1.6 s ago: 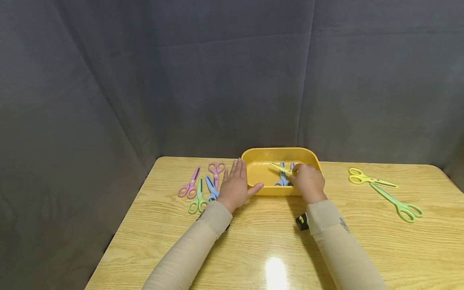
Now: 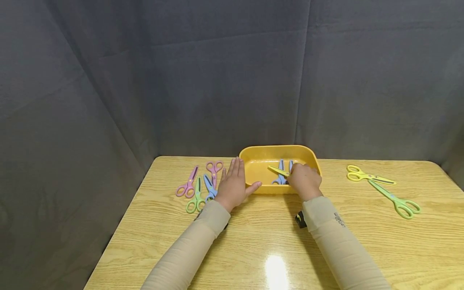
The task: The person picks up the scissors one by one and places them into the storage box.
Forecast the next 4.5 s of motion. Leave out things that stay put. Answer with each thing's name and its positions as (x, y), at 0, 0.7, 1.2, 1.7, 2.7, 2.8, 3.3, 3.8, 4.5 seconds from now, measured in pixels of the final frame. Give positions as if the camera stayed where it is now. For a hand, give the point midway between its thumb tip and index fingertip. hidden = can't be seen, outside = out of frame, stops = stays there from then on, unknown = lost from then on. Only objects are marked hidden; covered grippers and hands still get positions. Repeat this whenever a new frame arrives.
right hand: (290, 176) (289, 176) (289, 174) (289, 171) (290, 165) (290, 166) (292, 168) (307, 165) (345, 171)

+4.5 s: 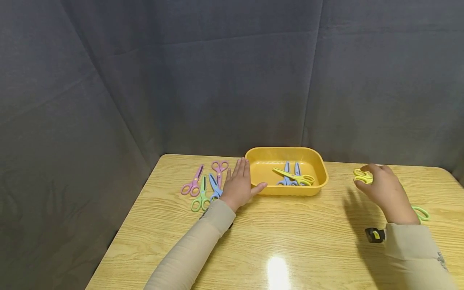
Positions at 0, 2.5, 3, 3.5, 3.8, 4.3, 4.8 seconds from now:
light green scissors: (419, 213) hidden (399, 209) (392, 210) (388, 210) (384, 207) (379, 201)

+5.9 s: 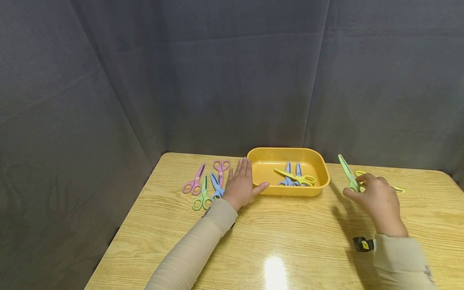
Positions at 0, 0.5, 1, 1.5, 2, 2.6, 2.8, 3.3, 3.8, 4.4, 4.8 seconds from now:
light green scissors: (354, 183) (342, 177) (327, 171) (318, 167) (309, 168) (304, 169) (301, 171) stops
right hand: (345, 184) (334, 179) (321, 174) (312, 171) (304, 171) (300, 175) (298, 177) (297, 177) (297, 179) (301, 177) (301, 178)

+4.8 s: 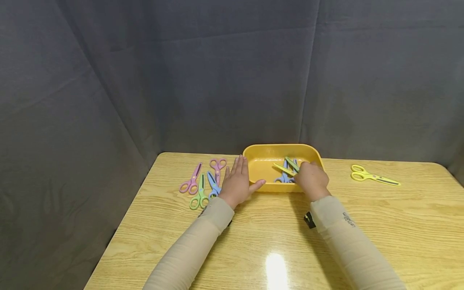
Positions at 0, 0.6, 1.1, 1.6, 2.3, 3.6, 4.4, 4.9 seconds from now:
right hand: (298, 174) (296, 174) (296, 172) (296, 167) (298, 168) (332, 170) (350, 172) (353, 175)

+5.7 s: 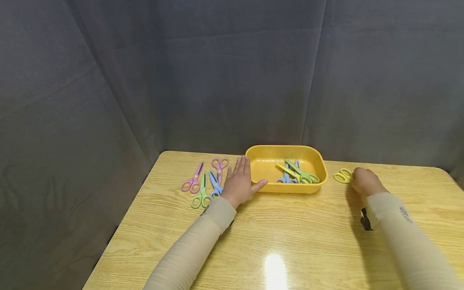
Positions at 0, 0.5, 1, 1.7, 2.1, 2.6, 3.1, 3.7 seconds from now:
yellow scissors: (353, 180) (343, 180) (345, 184) (348, 183) (347, 182) (348, 177) (346, 169) (333, 161)
right hand: (349, 180) (337, 180) (335, 185) (339, 184) (338, 183) (338, 176) (335, 168) (324, 156)

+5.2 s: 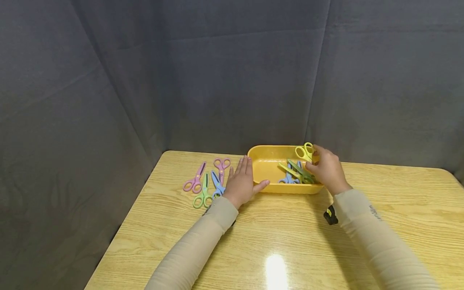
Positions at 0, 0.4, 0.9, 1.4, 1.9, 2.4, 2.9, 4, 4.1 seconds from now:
yellow scissors: (312, 160) (309, 164) (306, 166) stops
right hand: (307, 153) (303, 156) (302, 160) (301, 162) (301, 164) (302, 168) (302, 169) (302, 162) (301, 163)

